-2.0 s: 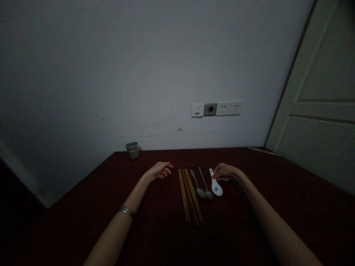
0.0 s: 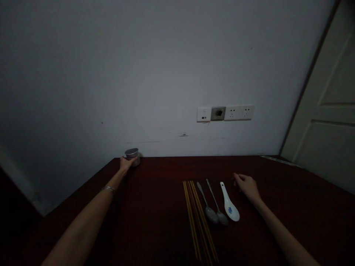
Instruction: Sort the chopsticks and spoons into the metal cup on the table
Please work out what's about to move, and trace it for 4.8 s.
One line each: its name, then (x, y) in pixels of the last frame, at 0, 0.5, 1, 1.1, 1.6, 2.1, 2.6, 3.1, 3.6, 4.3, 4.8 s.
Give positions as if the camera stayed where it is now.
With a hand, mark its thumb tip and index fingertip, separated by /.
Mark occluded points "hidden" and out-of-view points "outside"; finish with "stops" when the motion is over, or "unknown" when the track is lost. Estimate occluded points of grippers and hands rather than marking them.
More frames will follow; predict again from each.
metal cup: (133, 157) (133, 156) (150, 150) (160, 150) (194, 165) (196, 166) stops
left hand: (137, 158)/(125, 156) (138, 157)/(132, 155) (157, 150)/(150, 147) (163, 150)/(157, 147) (199, 167)/(189, 158) (201, 167)/(191, 159) (202, 169)/(191, 160) (203, 170)/(192, 158) (185, 165)/(181, 161) (189, 192)/(183, 193) (190, 194)/(185, 193)

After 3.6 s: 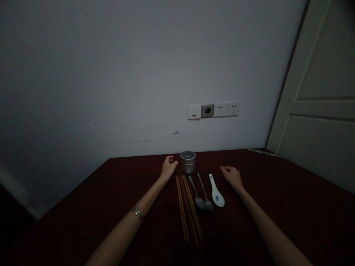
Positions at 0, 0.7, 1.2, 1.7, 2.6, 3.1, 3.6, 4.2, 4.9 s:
pair of light wooden chopsticks: (182, 207) (182, 207) (182, 206) (182, 206) (179, 197) (181, 191) (184, 192) (183, 192) (181, 194)
left hand: (177, 161)/(174, 157) (180, 185)/(175, 187) (181, 187)/(177, 187) (183, 186)/(179, 185) (179, 175)/(177, 180) (185, 169)/(181, 169) (189, 171)/(184, 170) (190, 172)/(193, 176) (189, 176)/(191, 179)
right hand: (222, 167)/(220, 174) (220, 169)/(219, 175) (220, 169)/(220, 176) (220, 169)/(220, 176) (221, 164)/(220, 171) (187, 154)/(186, 147) (186, 157)/(185, 149) (184, 158)/(182, 146) (183, 161)/(179, 152)

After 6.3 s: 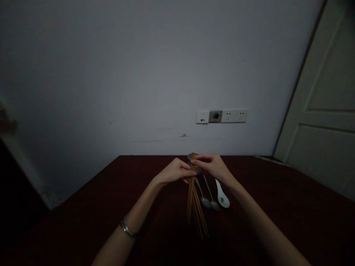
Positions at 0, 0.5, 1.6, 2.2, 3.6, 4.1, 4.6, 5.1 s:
pair of light wooden chopsticks: (191, 188) (190, 180) (196, 138) (194, 150) stops
left hand: (198, 174)/(198, 178) (193, 168)/(194, 169) (171, 168)/(173, 173) (171, 169)/(174, 174) stops
right hand: (192, 161)/(192, 162) (190, 154)/(190, 156) (196, 123)/(198, 124) (193, 137)/(195, 137) (192, 143)/(193, 141) (191, 143)/(191, 141) (191, 144)/(191, 141) (200, 144)/(203, 140)

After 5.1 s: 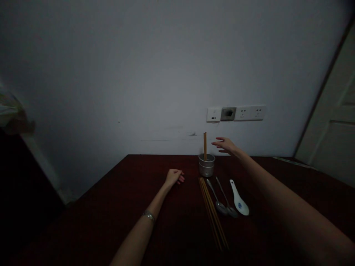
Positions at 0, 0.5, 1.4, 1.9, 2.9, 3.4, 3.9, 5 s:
pair of brown wooden chopsticks: (210, 211) (210, 211) (210, 211) (212, 213) (209, 213) (206, 202) (219, 200) (216, 214)
left hand: (181, 171)/(184, 175) (183, 176)/(185, 178) (207, 189)/(199, 188) (208, 189)/(201, 186) (207, 190)/(201, 185) (203, 177)/(195, 175) (210, 163)/(204, 164) (208, 168)/(208, 169)
right hand: (212, 143)/(215, 139) (250, 179)/(249, 174) (252, 192)/(249, 187) (252, 192)/(249, 187) (253, 192)/(249, 188) (256, 184)/(251, 180) (208, 184)/(207, 187) (209, 188)/(202, 184)

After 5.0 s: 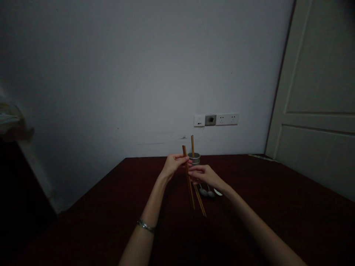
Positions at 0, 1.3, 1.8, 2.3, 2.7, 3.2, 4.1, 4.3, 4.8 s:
pair of brown wooden chopsticks: (189, 177) (190, 177) (191, 176) (191, 175) (192, 168) (199, 134) (196, 145) (196, 147) (195, 150)
left hand: (190, 157)/(191, 159) (194, 161)/(195, 161) (193, 159)/(195, 160) (194, 159)/(194, 161) (194, 156)/(194, 156) (177, 166)/(177, 171) stops
right hand: (190, 171)/(187, 171) (190, 152)/(186, 149) (190, 151)/(188, 145) (188, 152)/(189, 155) (187, 146)/(189, 148) (199, 117)/(201, 117) (195, 131)/(197, 131) (195, 134)/(196, 134) (194, 137)/(195, 138)

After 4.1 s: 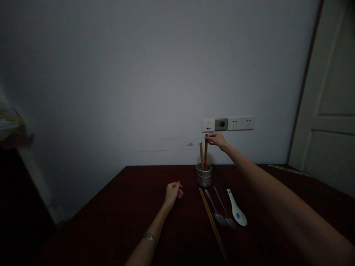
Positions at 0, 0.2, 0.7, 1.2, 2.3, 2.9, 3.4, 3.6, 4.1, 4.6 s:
pair of light wooden chopsticks: (212, 222) (212, 222) (212, 222) (212, 222) (212, 222) (212, 222) (213, 221) (214, 221) (212, 222) (204, 203)
left hand: (180, 180)/(182, 187) (180, 180)/(182, 187) (180, 180)/(182, 187) (180, 180)/(182, 188) (180, 186)/(183, 189) (188, 188)/(188, 191) (208, 195)/(201, 193) (210, 194)/(202, 193) (208, 194)/(203, 194) (200, 176)/(195, 179)
right hand: (204, 138)/(206, 138) (204, 141)/(206, 141) (203, 145)/(205, 145) (202, 145)/(203, 146) (238, 177)/(236, 175) (241, 192)/(241, 187) stops

